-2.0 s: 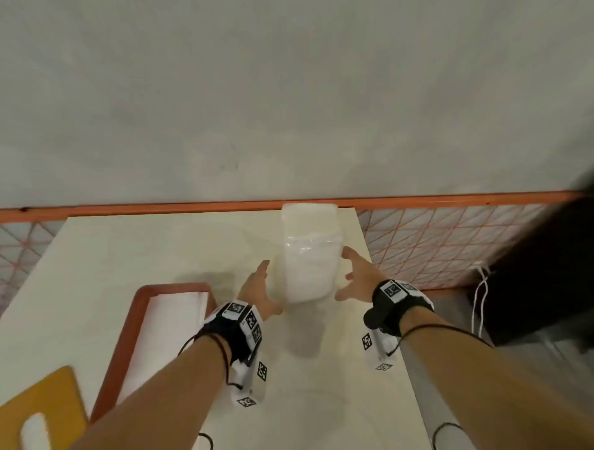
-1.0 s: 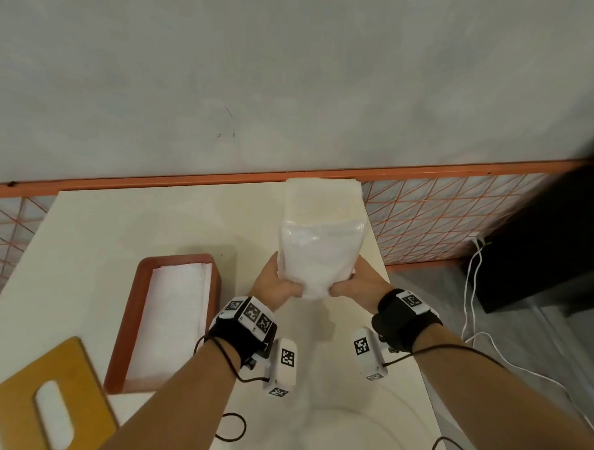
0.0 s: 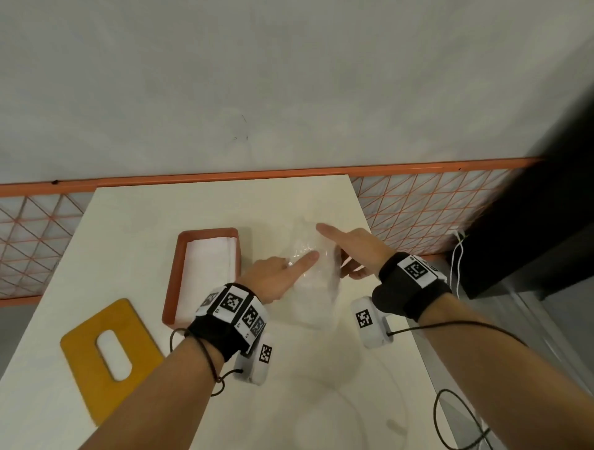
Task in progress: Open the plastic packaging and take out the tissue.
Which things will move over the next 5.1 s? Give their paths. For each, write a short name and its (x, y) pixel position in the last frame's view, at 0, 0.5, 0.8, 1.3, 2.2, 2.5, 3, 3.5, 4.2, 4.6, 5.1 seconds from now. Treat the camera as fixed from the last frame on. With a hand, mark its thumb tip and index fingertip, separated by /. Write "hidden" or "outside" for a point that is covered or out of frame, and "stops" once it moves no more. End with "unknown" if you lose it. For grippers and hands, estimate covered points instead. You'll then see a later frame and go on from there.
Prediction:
clear plastic tissue pack: (313, 276) (301, 270) (300, 263) (299, 262) (299, 262) (298, 262) (297, 263) (296, 264) (295, 266) (298, 269) (298, 272)
left hand: (317, 250)/(293, 288) (298, 244)/(286, 234) (299, 258)/(288, 226) (282, 262)/(294, 229) (302, 277)/(301, 229) (281, 266)/(295, 257) (298, 273)/(292, 255) (289, 269)/(287, 254) (287, 270)/(285, 254) (283, 264)/(293, 247) (297, 282)/(303, 254)
right hand: (318, 227)/(331, 259) (310, 243)/(318, 254) (318, 247)/(328, 241) (328, 243)/(315, 225) (323, 255)/(307, 245) (317, 261)/(309, 258) (324, 257)/(302, 246) (321, 262)/(306, 252) (323, 270)/(310, 257) (324, 268)/(306, 256) (315, 258)/(305, 251)

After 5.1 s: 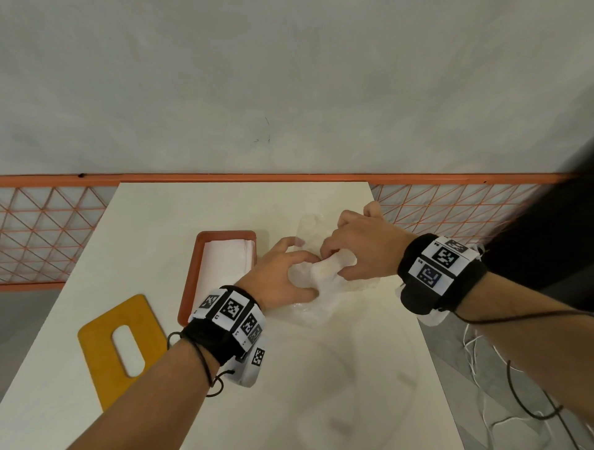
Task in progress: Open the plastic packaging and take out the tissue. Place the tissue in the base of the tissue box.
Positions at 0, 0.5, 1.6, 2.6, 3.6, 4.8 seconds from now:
clear plastic tissue pack: (317, 283) (325, 286) (326, 273) stops
stack of white tissues: (331, 265) (338, 252) (353, 223) (359, 166) (221, 271) (222, 276)
left hand: (316, 293)/(323, 264) (326, 274)/(323, 255) (326, 286)/(286, 229) (307, 244)/(296, 257) (200, 288)/(206, 260) (204, 312)/(208, 268)
right hand: (336, 269)/(325, 261) (350, 268)/(340, 239) (359, 244)/(352, 229) (360, 182)/(358, 170) (232, 270)/(244, 240) (223, 300)/(232, 258)

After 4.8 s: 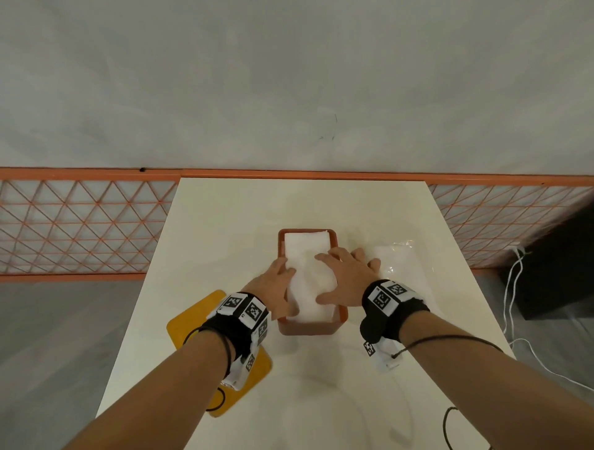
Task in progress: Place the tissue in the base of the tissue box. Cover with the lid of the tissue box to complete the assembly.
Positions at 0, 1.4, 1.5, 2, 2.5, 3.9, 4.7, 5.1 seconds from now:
yellow slotted tissue box lid: (218, 348) (219, 348) (219, 348) (218, 302) (307, 267) (312, 274) stops
left hand: (299, 310)/(293, 266) (193, 374)/(191, 379) (191, 375)/(191, 379) (177, 341)/(177, 309) (275, 281)/(274, 268) (281, 286)/(278, 271) (298, 299)/(280, 261) (298, 313)/(284, 265)
right hand: (318, 299)/(318, 256) (247, 339)/(253, 340) (246, 338)/(252, 340) (244, 310)/(243, 302) (333, 277)/(334, 252) (336, 276)/(342, 258) (329, 290)/(347, 261) (324, 313)/(332, 270)

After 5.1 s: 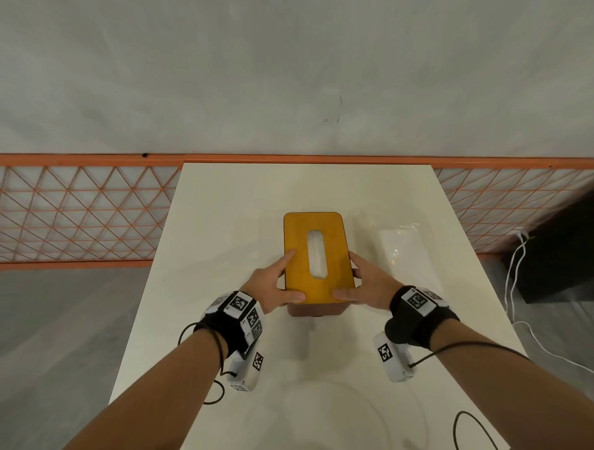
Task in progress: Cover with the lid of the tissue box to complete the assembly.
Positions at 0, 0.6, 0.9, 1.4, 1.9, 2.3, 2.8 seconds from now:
left hand: (305, 295)/(290, 248) (301, 302)/(287, 247) (303, 301)/(290, 249) (296, 233)/(291, 210) (297, 233)/(293, 209) (303, 263)/(286, 235) (302, 268)/(279, 238)
right hand: (331, 294)/(338, 252) (325, 295)/(339, 235) (324, 296)/(337, 236) (332, 215)/(333, 208) (330, 213)/(332, 211) (330, 247)/(338, 237) (331, 253)/(344, 242)

